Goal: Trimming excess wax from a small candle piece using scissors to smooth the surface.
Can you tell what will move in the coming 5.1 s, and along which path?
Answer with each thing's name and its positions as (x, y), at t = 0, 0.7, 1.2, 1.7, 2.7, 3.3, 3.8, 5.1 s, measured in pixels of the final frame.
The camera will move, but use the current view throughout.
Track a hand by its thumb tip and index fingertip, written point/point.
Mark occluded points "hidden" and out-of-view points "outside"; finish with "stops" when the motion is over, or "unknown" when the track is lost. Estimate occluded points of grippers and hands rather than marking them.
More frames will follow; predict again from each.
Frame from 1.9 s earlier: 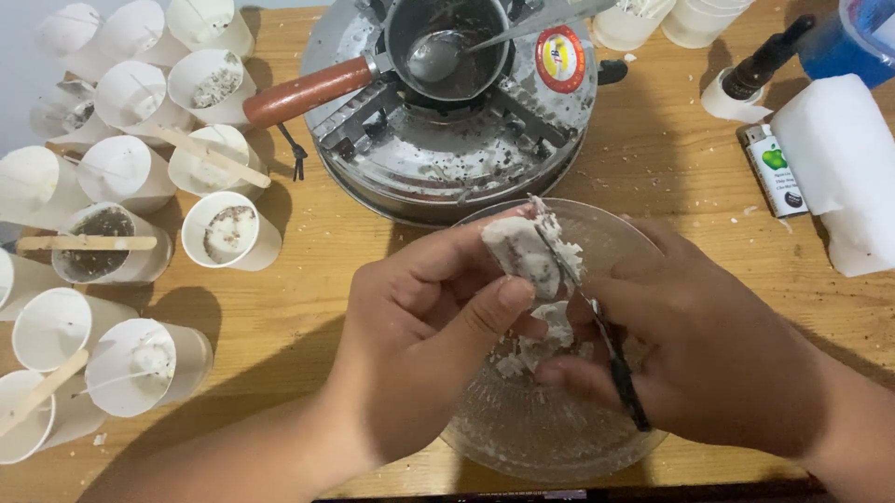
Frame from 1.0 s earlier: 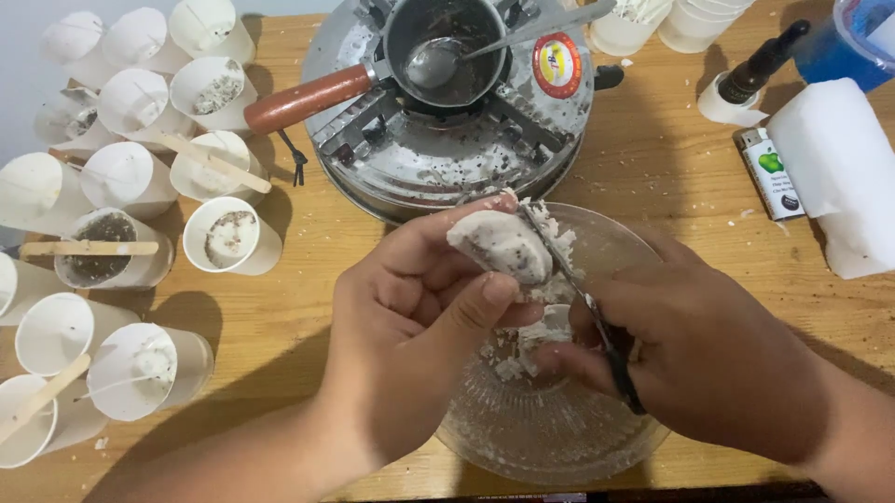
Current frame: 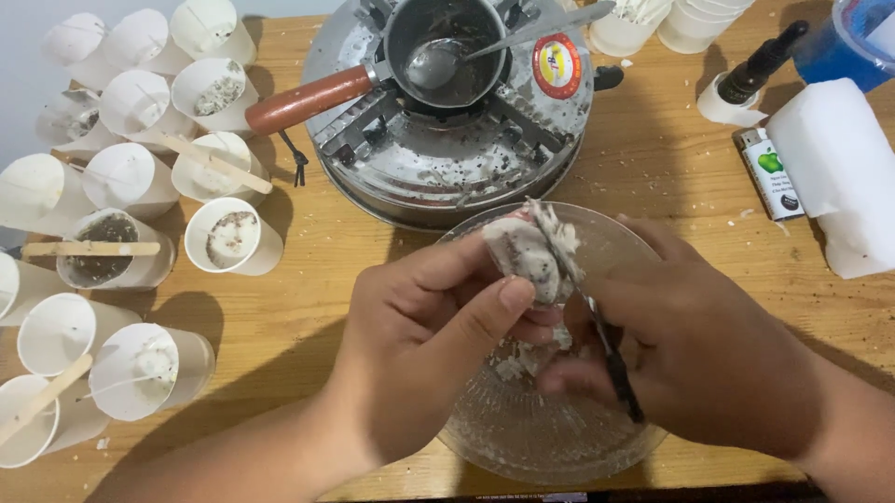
speckled white wax candle piece: (524, 257) (536, 266) (527, 259) (536, 265) (494, 236) (503, 252) (523, 284) (502, 261)
left hand: (523, 288)/(550, 271) (533, 296)/(565, 290) (523, 288)/(561, 282) (534, 294)/(574, 276) (508, 280)/(521, 208) (522, 299)/(517, 204) (549, 326)/(525, 222) (520, 299)/(517, 213)
right hand: (542, 391)/(585, 343) (543, 411)/(584, 347) (544, 410)/(582, 340) (536, 393)/(590, 346) (539, 369)/(577, 323) (546, 389)/(567, 314) (536, 400)/(585, 339) (551, 360)/(593, 318)

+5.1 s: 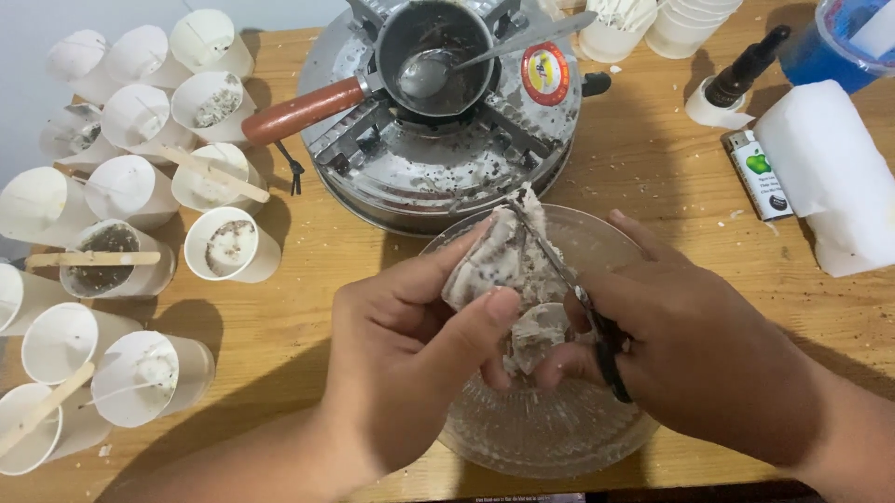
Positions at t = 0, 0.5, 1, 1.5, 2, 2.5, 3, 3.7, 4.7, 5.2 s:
speckled white wax candle piece: (489, 264) (497, 280) (503, 284) (509, 283) (509, 276) (519, 277) (517, 269) (524, 274) (511, 268) (517, 270)
left hand: (506, 301)/(504, 218) (511, 324)/(512, 228) (521, 321)/(516, 226) (539, 330)/(518, 212) (504, 313)/(516, 211) (528, 324)/(511, 211) (528, 319)/(508, 218) (542, 327)/(542, 246) (532, 315)/(534, 265) (536, 315)/(540, 276)
right hand: (542, 361)/(583, 319) (541, 365)/(596, 336) (537, 376)/(590, 329) (531, 375)/(596, 331) (533, 377)/(606, 338) (532, 361)/(555, 311) (551, 345)/(567, 312) (538, 343)/(576, 326) (528, 348)/(581, 332) (529, 346)/(528, 287)

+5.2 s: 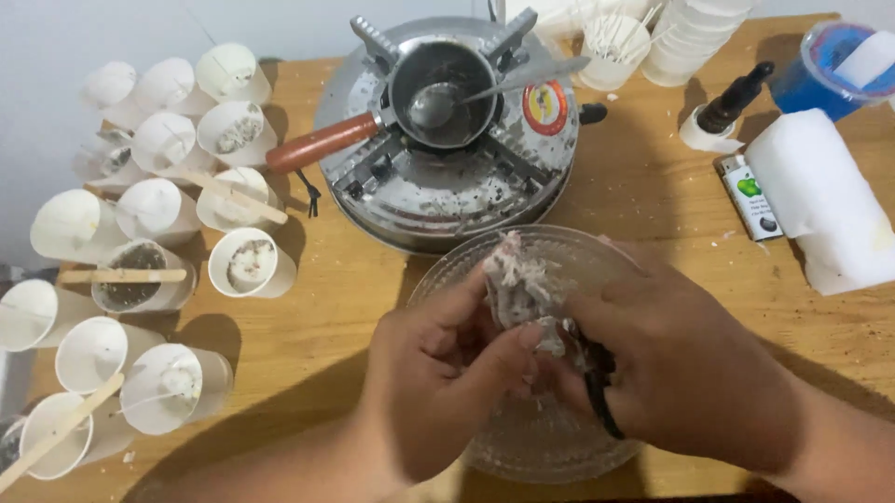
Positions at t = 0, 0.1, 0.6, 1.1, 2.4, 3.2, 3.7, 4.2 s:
speckled white wax candle piece: (517, 291) (513, 290) (494, 282) (474, 264) (484, 269) stops
left hand: (535, 332)/(539, 296) (536, 331)/(534, 326) (495, 308)/(515, 332) (457, 276)/(499, 287) (503, 302)/(490, 253) (507, 307)/(490, 264) (507, 309)/(493, 267) (511, 310)/(497, 266)
right hand: (529, 361)/(528, 306) (539, 338)/(570, 340) (540, 360)/(562, 334) (538, 364)/(546, 327) (542, 361)/(531, 287) (547, 360)/(543, 303) (534, 373)/(539, 310) (546, 382)/(550, 316)

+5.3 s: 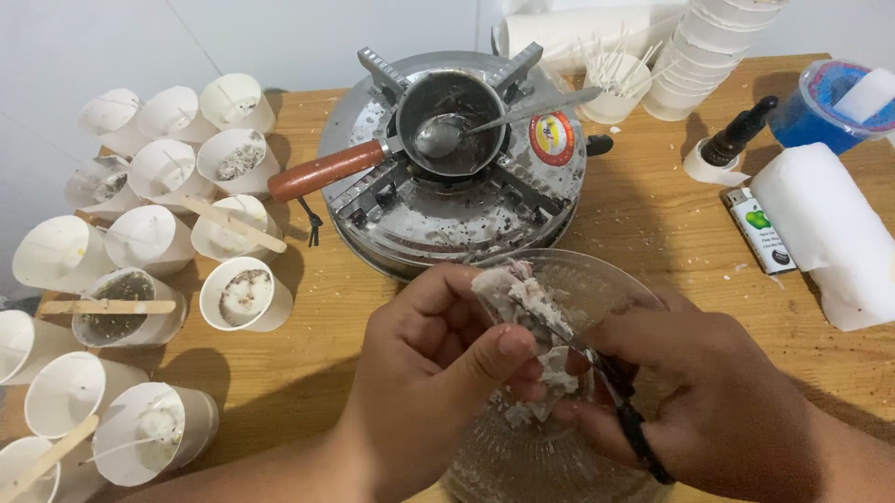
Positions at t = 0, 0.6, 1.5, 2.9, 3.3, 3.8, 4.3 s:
speckled white wax candle piece: (509, 302) (506, 308) (496, 305) (496, 310) (492, 307) (492, 307) (507, 311)
left hand: (521, 337)/(511, 314) (529, 343)/(512, 315) (517, 336)/(503, 287) (524, 350)/(500, 293) (517, 341)/(496, 306) (519, 343)/(493, 312) (527, 348)/(512, 312)
right hand: (555, 413)/(592, 390) (553, 410)/(610, 394) (557, 423)/(584, 378) (550, 425)/(617, 401) (559, 444)/(600, 393) (558, 418)/(599, 392) (559, 419)/(622, 399)

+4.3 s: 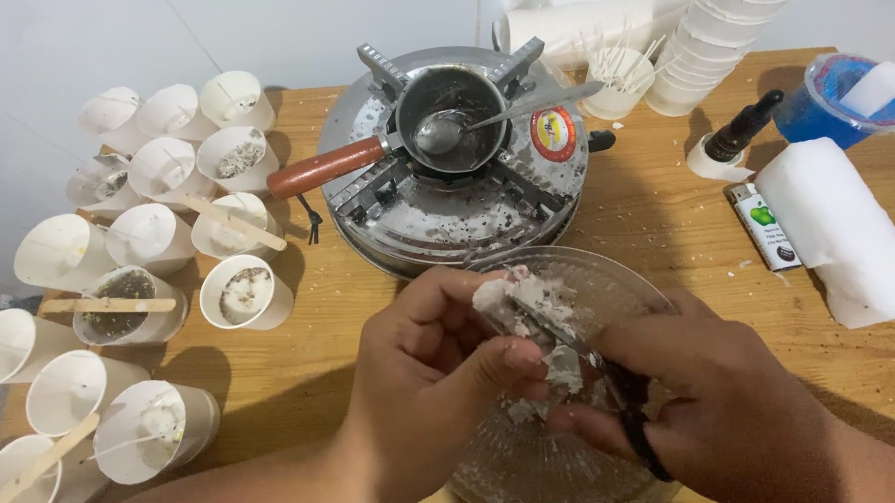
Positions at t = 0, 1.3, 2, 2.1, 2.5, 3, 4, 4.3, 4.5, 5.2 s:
speckled white wax candle piece: (508, 309) (513, 301) (505, 292) (502, 290) (508, 295) (519, 306) (512, 295) stops
black-handled scissors: (594, 361) (597, 354) (593, 347) (594, 350) (594, 346) (597, 348) (599, 348) (594, 349) (597, 344) (595, 341)
left hand: (528, 346)/(513, 310) (517, 336)/(534, 316) (490, 312)/(531, 322) (490, 316)/(536, 270) (490, 312)/(528, 341) (505, 326)/(538, 352) (496, 324)/(531, 258) (494, 321)/(534, 252) (501, 327)/(540, 303) (487, 320)/(537, 256)
right hand: (561, 417)/(624, 398) (561, 415)/(625, 398) (570, 403)/(632, 397) (565, 419)/(611, 388) (571, 408)/(607, 387) (577, 402)/(623, 398) (557, 393)/(624, 396) (559, 413)/(596, 381) (561, 397)/(605, 386) (567, 408)/(630, 394)

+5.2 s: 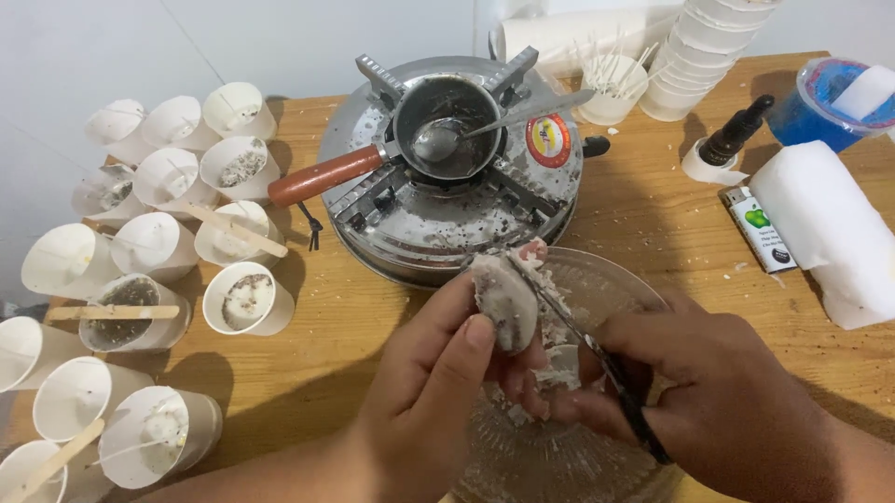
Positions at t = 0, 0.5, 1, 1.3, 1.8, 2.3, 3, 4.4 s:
left hand: (481, 322)/(531, 260) (483, 329)/(548, 283) (479, 318)/(540, 265) (480, 320)/(532, 327) (487, 323)/(537, 256) (488, 324)/(537, 261) (498, 327)/(544, 279) (499, 328)/(545, 280)
right hand: (564, 410)/(627, 396) (560, 421)/(598, 389) (564, 423)/(618, 400) (564, 435)/(608, 396) (573, 438)/(609, 398) (564, 453)/(624, 403) (563, 424)/(619, 394) (566, 430)/(621, 403)

